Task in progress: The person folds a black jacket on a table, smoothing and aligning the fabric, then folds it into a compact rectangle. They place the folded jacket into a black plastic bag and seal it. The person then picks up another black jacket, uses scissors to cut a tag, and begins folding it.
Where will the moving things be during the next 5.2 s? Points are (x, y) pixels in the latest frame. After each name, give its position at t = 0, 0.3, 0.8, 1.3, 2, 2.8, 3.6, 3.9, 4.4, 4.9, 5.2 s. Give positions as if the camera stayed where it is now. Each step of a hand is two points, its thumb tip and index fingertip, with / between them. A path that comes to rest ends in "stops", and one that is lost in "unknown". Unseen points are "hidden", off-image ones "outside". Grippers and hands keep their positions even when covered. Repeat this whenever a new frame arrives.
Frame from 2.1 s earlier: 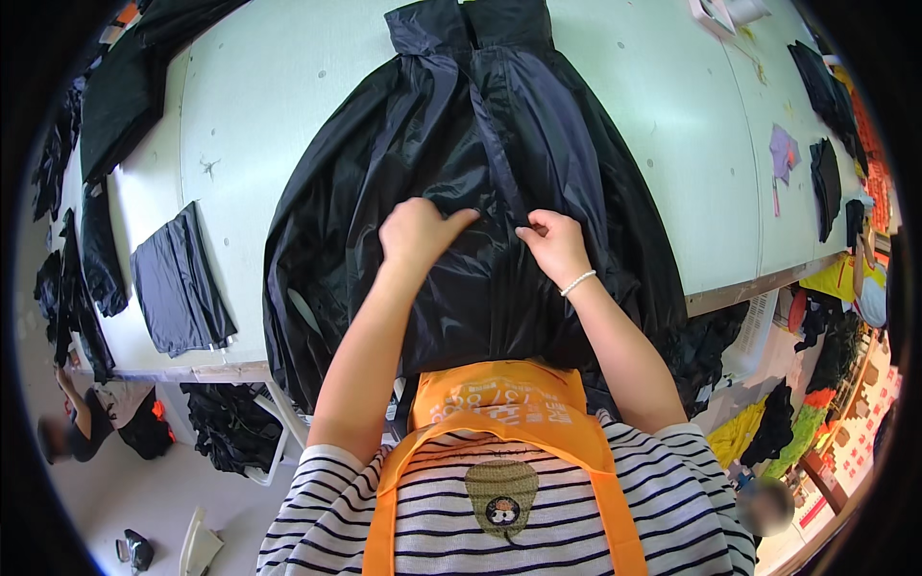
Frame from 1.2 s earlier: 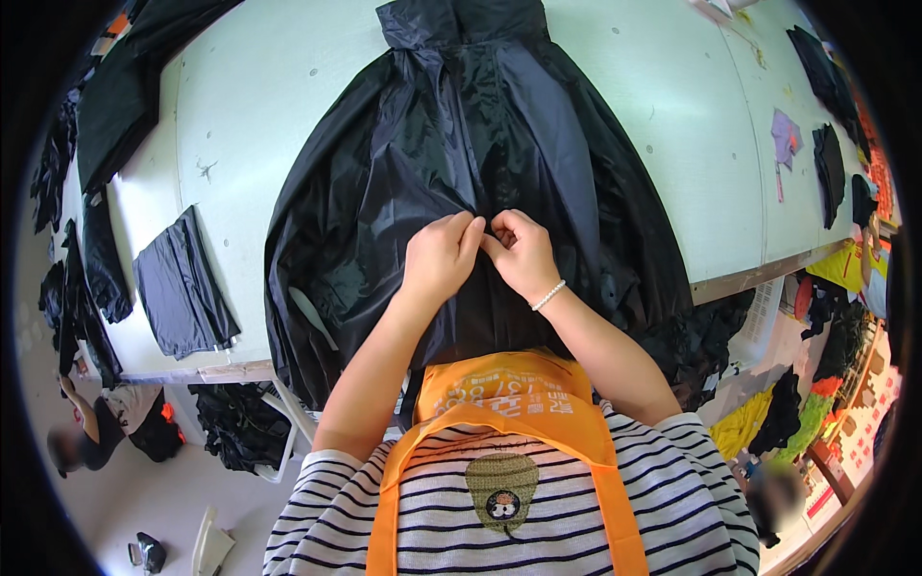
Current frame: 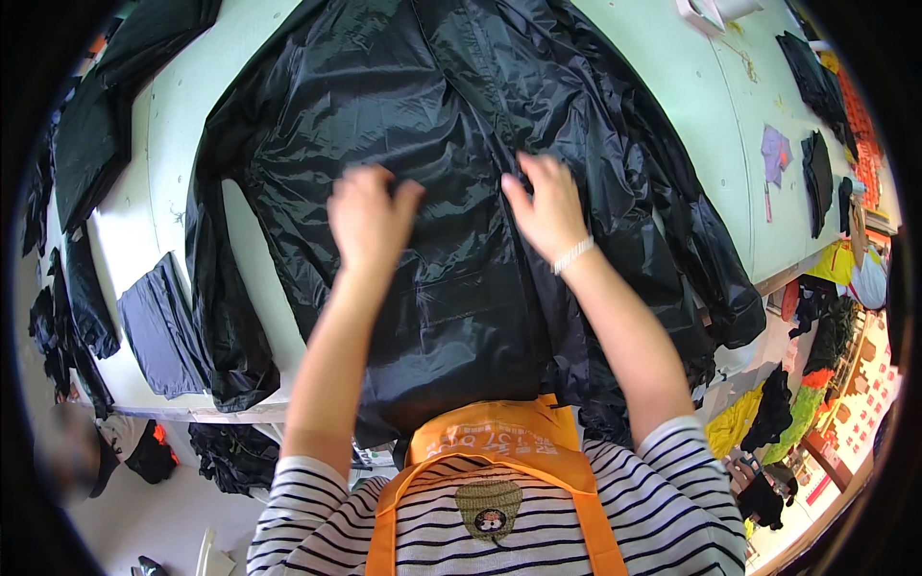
black jacket: (461, 202) (477, 183) (469, 180) (465, 219) (490, 258) (506, 251) (476, 232) (555, 341) (572, 550) (607, 504) (644, 508)
left hand: (414, 187)/(383, 180) (487, 231)/(461, 248) (482, 232)/(482, 253) (464, 264)/(457, 264) (497, 394)/(499, 391) (511, 380)/(520, 379) (426, 420)/(389, 438) (593, 302)/(564, 274) outside outside outside
right hand: (508, 182)/(522, 160) (509, 252)/(509, 233) (504, 246)/(501, 237) (484, 239)/(492, 236) (555, 390)/(553, 377) (531, 411)/(528, 401) (630, 126)/(618, 109) (607, 388)/(561, 367) (574, 295)/(595, 244) (810, 388)/(812, 384) unknown

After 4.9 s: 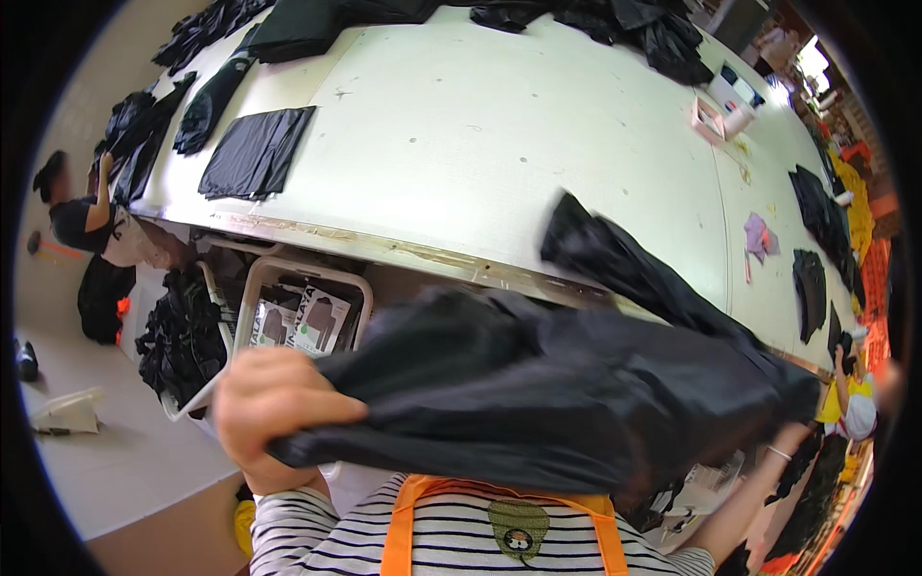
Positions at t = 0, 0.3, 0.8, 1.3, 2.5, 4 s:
black jacket: (562, 396) (621, 349) (478, 188) (482, 159) (521, 184) (523, 182)
small pink-handled scissors: (748, 268) (748, 268) (748, 268) (748, 268) (744, 266) (564, 109)
left hand: (355, 446)/(351, 397) (324, 380)/(320, 352) (392, 262)/(345, 224) (282, 151)/(256, 144) (522, 124)/(517, 102) (544, 111)/(544, 109)
right hand: (799, 394)/(800, 390) (868, 229)/(873, 217) (482, 133)/(472, 100) (605, 154)/(613, 139) (730, 276)/(740, 282) (568, 129)/(566, 125)

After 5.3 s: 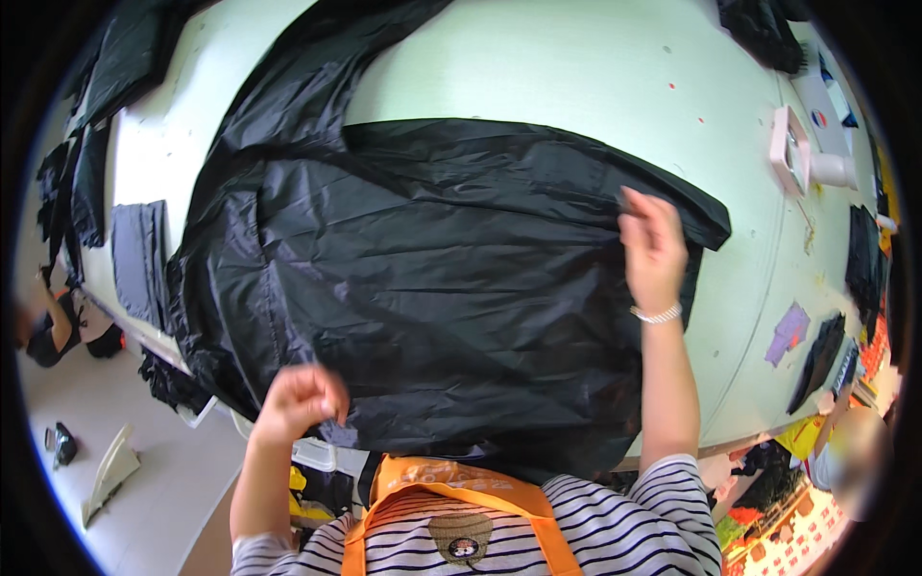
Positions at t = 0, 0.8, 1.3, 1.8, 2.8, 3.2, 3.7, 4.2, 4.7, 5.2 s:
black jacket: (447, 295) (425, 303) (462, 289) (468, 264) (397, 283) (447, 262) (461, 296) (436, 316) (465, 275) (462, 231)
small pink-handled scissors: (628, 206) (728, 331) (746, 361) stops
left hand: (331, 408)/(332, 407) (202, 254)/(173, 249) (275, 83)/(256, 91) (255, 125)/(229, 100) (246, 247)/(223, 224) (229, 357)/(223, 357) (249, 385)/(271, 378) (257, 442)/(276, 434) (97, 288)/(118, 249) (221, 291)/(217, 301)
right hand: (626, 218)/(630, 195) (735, 275)/(763, 243) (760, 211)/(759, 212) (789, 198)/(792, 196) (512, 292)/(537, 252) (640, 401)/(672, 393) (696, 447)/(697, 446) (616, 475)/(628, 465) (803, 305)/(793, 283) (724, 340)/(721, 348)

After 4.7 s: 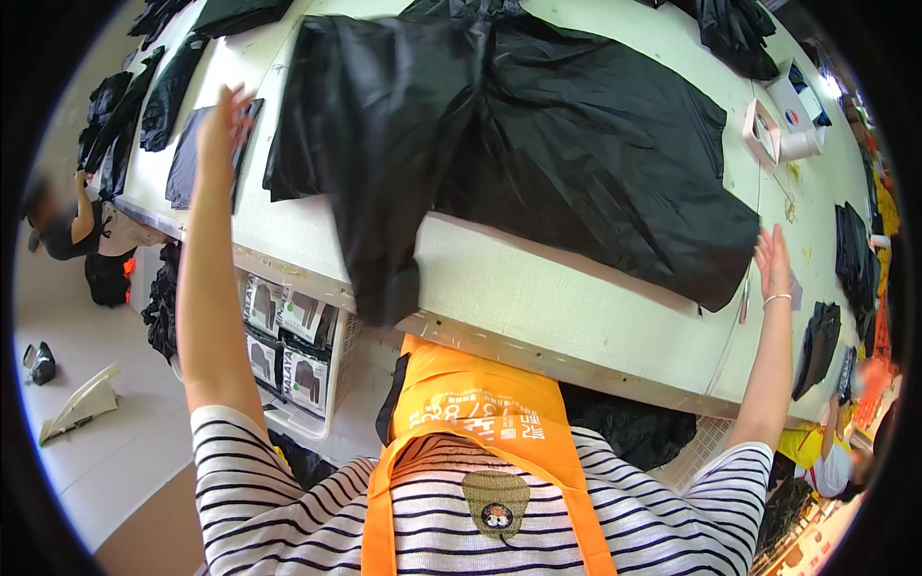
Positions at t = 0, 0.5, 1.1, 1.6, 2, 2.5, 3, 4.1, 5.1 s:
black jacket: (519, 151) (511, 146) (455, 170) (509, 165) (555, 166) (555, 167) (519, 141) (516, 223) (487, 221)
left hand: (226, 91)/(244, 87) (290, 182)/(282, 193) (298, 203)/(287, 209) (293, 209)/(287, 211) (494, 194)/(505, 148) (500, 188)/(494, 139) (465, 116)/(461, 75) (353, 258)/(339, 212) (351, 239)/(347, 226)
right hand: (777, 227)/(771, 226) (718, 274)/(718, 287) (407, 292)/(445, 244) (700, 287)/(707, 273) (707, 268)/(700, 282) (681, 239)/(696, 207) (662, 164)/(658, 136) (622, 308)/(629, 268) (588, 109)/(588, 106)

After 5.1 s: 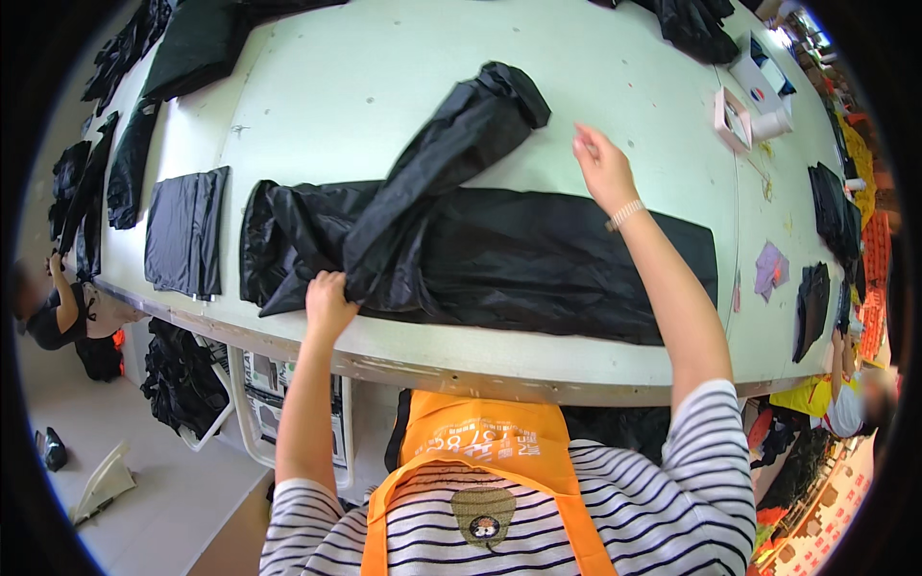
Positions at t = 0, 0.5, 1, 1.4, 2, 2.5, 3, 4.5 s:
black jacket: (483, 259) (422, 253) (437, 275) (512, 284) (554, 265) (557, 273) (548, 278) (518, 271)
left hand: (351, 301)/(345, 289) (363, 303)/(358, 292) (291, 196)/(288, 180) (278, 214)/(280, 213) (463, 311)/(459, 246) unknown
right hand: (576, 141)/(574, 135) (794, 172)/(798, 164) (779, 513)/(787, 511) (821, 390)/(830, 388) (713, 282)/(707, 296) (679, 334)/(704, 324) (683, 320)/(686, 312) (628, 298)/(641, 271)

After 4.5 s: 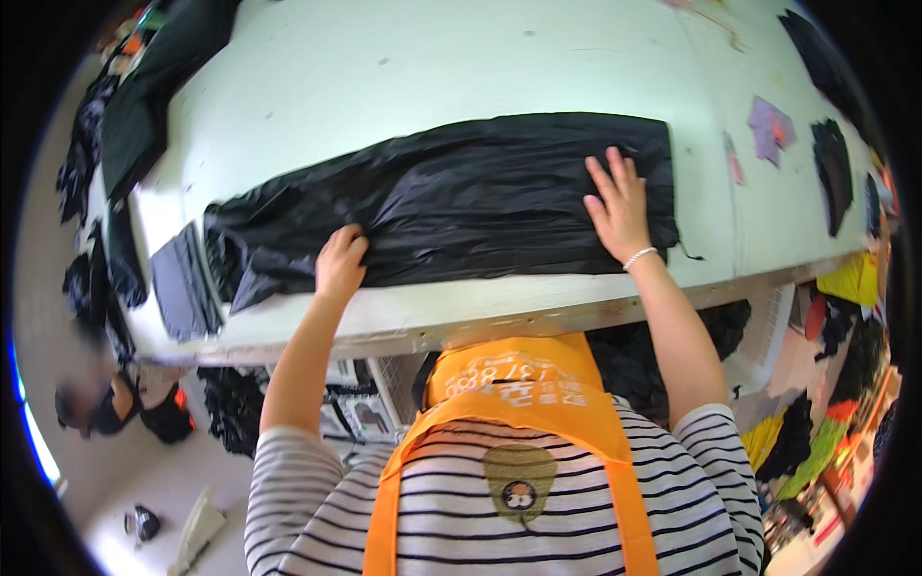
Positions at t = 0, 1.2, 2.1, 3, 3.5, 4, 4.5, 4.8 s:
black jacket: (454, 209) (408, 211) (399, 219) (394, 204) (394, 219) (413, 203) (417, 205) (421, 204)
small pink-handled scissors: (733, 160) (733, 160) (733, 160) (733, 160) (733, 160) (733, 160) (715, 150) (533, 263)
left hand: (359, 259)/(362, 247) (390, 177)/(445, 187) (392, 187)/(410, 199) (385, 224)/(382, 210) (349, 214)/(356, 211) (494, 242)/(497, 218) (488, 232)/(489, 225) (490, 233)/(492, 227)
right hand: (587, 197)/(590, 162) (469, 187)/(492, 128) (480, 189)/(494, 155) (451, 203)/(462, 162) (536, 236)/(540, 204) (675, 181)/(688, 162) (711, 158)/(717, 153) (538, 258)/(521, 280)

